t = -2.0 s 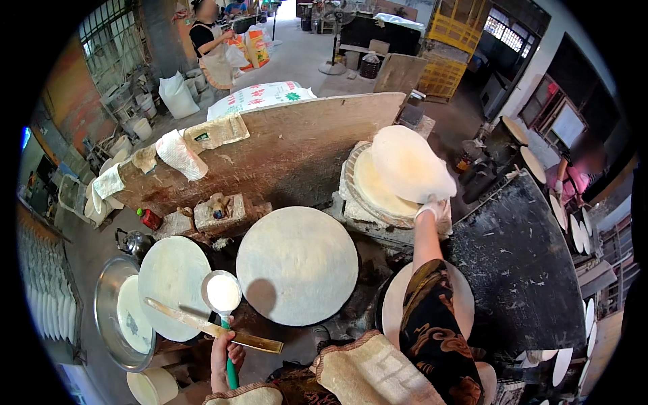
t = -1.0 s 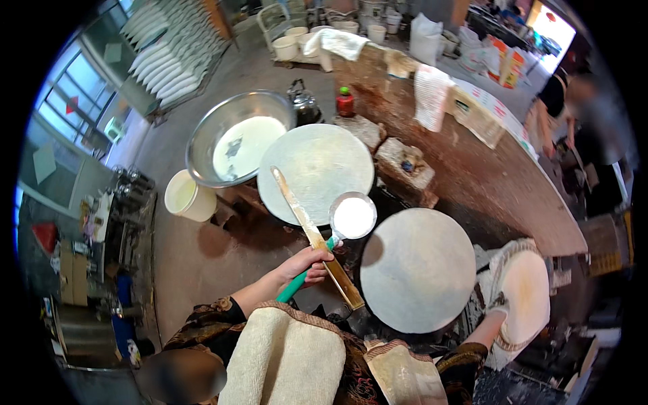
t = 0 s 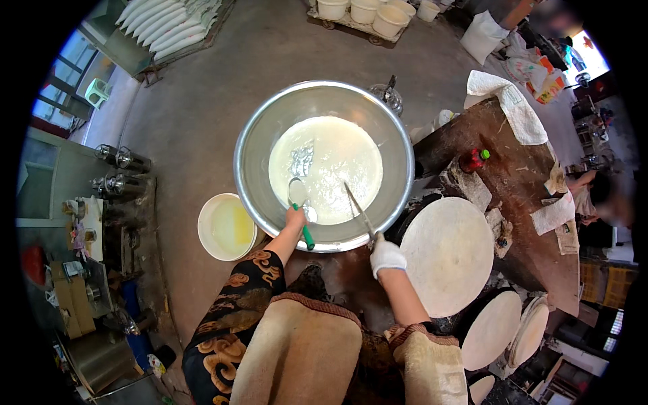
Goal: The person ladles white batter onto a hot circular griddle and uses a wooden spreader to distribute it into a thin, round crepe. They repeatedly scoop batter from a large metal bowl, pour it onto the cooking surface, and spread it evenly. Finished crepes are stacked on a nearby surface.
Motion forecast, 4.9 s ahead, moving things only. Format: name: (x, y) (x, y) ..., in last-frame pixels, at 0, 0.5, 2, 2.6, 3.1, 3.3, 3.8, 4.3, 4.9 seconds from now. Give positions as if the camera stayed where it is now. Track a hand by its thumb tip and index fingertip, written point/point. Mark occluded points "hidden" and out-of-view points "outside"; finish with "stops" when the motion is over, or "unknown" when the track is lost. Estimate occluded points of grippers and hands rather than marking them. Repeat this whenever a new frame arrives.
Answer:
metal ladle with green handle: (298, 200) (294, 178) (280, 91) (274, 65) (346, 158) (414, 202) outside outside outside
long wooden spreader: (361, 215) (360, 214) (422, 102) (399, 181) (395, 240) (451, 264) outside outside outside
left hand: (304, 205)/(305, 209) (298, 186)/(294, 183) (282, 98)/(279, 104) (269, 107)/(273, 83) (326, 170)/(338, 175) (391, 213)/(400, 216) outside outside outside
right hand: (372, 245)/(376, 235) (371, 246)/(375, 238) (455, 204)/(433, 180) (421, 243)/(409, 248) (414, 295)/(405, 293) (437, 339)/(439, 328) outside outside outside

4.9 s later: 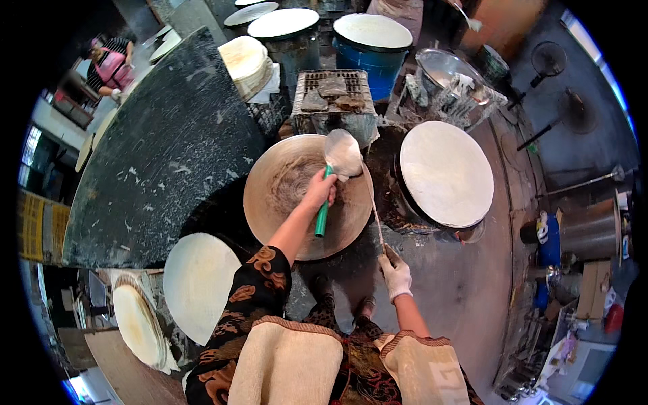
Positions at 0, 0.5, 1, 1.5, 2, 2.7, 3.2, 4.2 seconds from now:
metal ladle with green handle: (335, 164) (321, 160) (295, 157) (273, 163) (254, 187) (254, 231) (266, 258) (283, 268)
long wooden spreader: (376, 215) (351, 211) (325, 196) (309, 197) (302, 199) (309, 167) (294, 169) (292, 214)
left hand: (335, 177)/(335, 174) (298, 180)/(312, 161) (279, 178)/(286, 156) (262, 191)/(265, 166) (252, 216)/(248, 193) (264, 259)/(248, 241) (278, 283)/(261, 270) (290, 293)/(273, 280)
right hand: (382, 258)/(386, 249) (353, 258)/(359, 248) (324, 244)/(331, 237) (319, 246)/(322, 243) (328, 233)/(330, 229) (351, 191)/(347, 185) (339, 178)/(335, 175) (341, 182)/(337, 182)

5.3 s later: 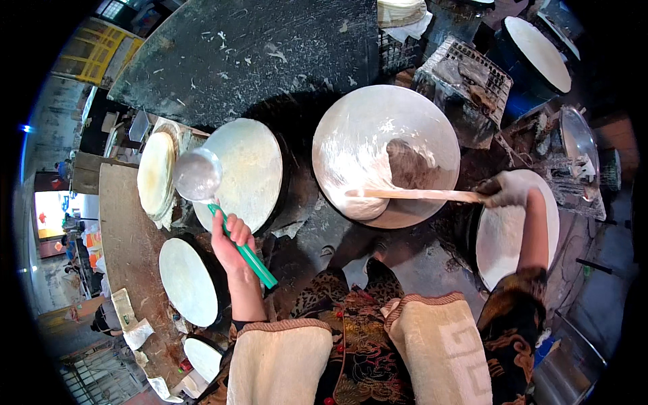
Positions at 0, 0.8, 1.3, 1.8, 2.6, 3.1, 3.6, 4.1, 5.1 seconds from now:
metal ladle with green handle: (207, 194) (162, 221) (173, 205) (205, 187) (245, 177) (281, 189) (330, 198) (344, 141) (340, 153)
long wooden spreader: (417, 194) (381, 190) (386, 185) (395, 194) (411, 194) (439, 173) (414, 179) (412, 179) (387, 182)
left hand: (216, 213)/(221, 209) (171, 236)/(180, 240) (181, 234)/(188, 211) (209, 218)/(221, 194) (242, 212)/(256, 187) (275, 214)/(289, 198) (317, 208)/(326, 211) (348, 152)/(348, 155) (335, 166)/(344, 165)
right hand: (481, 206)/(480, 196) (379, 248)/(388, 243) (388, 234)/(396, 231) (404, 238)/(411, 235) (434, 239)/(440, 234) (414, 211)/(421, 201) (408, 215)/(411, 206) (422, 219)/(421, 211) (386, 225)/(395, 212)

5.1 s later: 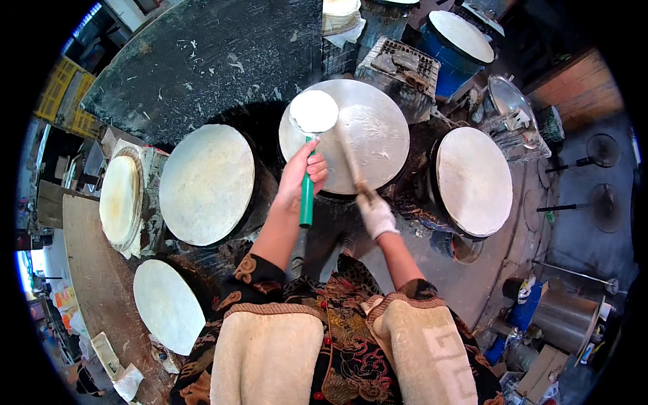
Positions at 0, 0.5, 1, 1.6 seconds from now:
metal ladle with green handle: (312, 130) (266, 160) (265, 245) outside
long wooden spreader: (350, 160) (324, 199) (266, 185) (214, 379)
left hand: (309, 141)/(317, 140) (257, 176)/(271, 170) (272, 262)/(282, 259) outside
right hand: (358, 198)/(362, 187) (347, 233)/(344, 224) (326, 249)/(319, 234) (280, 373)/(269, 366)

